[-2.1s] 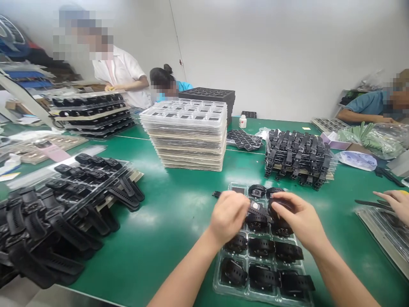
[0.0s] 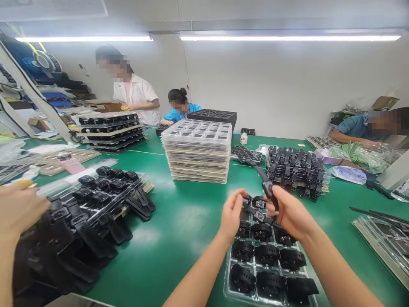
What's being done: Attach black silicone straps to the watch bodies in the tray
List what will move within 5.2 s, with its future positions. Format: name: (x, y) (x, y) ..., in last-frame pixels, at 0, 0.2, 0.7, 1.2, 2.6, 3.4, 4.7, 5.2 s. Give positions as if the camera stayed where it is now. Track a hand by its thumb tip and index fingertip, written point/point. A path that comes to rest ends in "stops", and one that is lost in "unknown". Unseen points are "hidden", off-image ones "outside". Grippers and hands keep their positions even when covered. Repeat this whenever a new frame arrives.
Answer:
black smartwatch with silicone strap: (268, 188) (261, 219) (267, 219) (270, 225) (275, 225) (277, 228) (282, 246) (286, 242)
left hand: (242, 195)/(246, 194) (257, 205)/(264, 215) (252, 200)/(254, 208) (270, 217)/(266, 223) (272, 223)/(276, 219) (284, 232)/(284, 227) (284, 227)/(291, 251) (289, 235)/(297, 257)
right hand: (268, 187)/(265, 197) (265, 213)/(258, 217) (293, 219)/(284, 217) (277, 217)/(275, 219) (284, 217)/(278, 232) (285, 219)/(276, 225) (293, 207)/(285, 215) (296, 204)/(289, 213)

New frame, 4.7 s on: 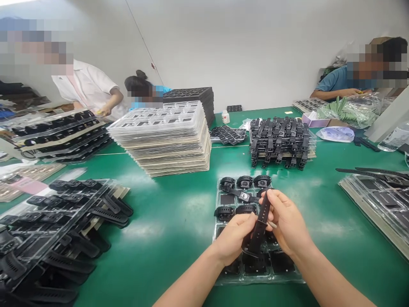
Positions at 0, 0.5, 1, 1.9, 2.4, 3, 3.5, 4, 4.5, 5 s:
black smartwatch with silicone strap: (257, 235) (262, 229) (261, 233) (256, 210) (246, 209) (247, 215) (251, 211) (253, 211) (248, 211) (252, 210)
left hand: (259, 214)/(270, 234) (264, 221)/(276, 240) (261, 221)/(273, 238) (247, 219)/(258, 215) (246, 213)/(251, 209) (241, 225)/(251, 209) (250, 214)/(252, 209) (252, 216)/(255, 205) (252, 217)/(255, 212) (252, 219)/(254, 208)
right hand: (267, 190)/(262, 197) (271, 185)/(268, 194) (269, 186)/(264, 195) (258, 201)/(250, 206) (250, 218)/(238, 205) (244, 224)/(239, 212) (253, 210)/(251, 207) (254, 210)/(255, 212) (257, 213)/(250, 202) (264, 204)/(257, 210)

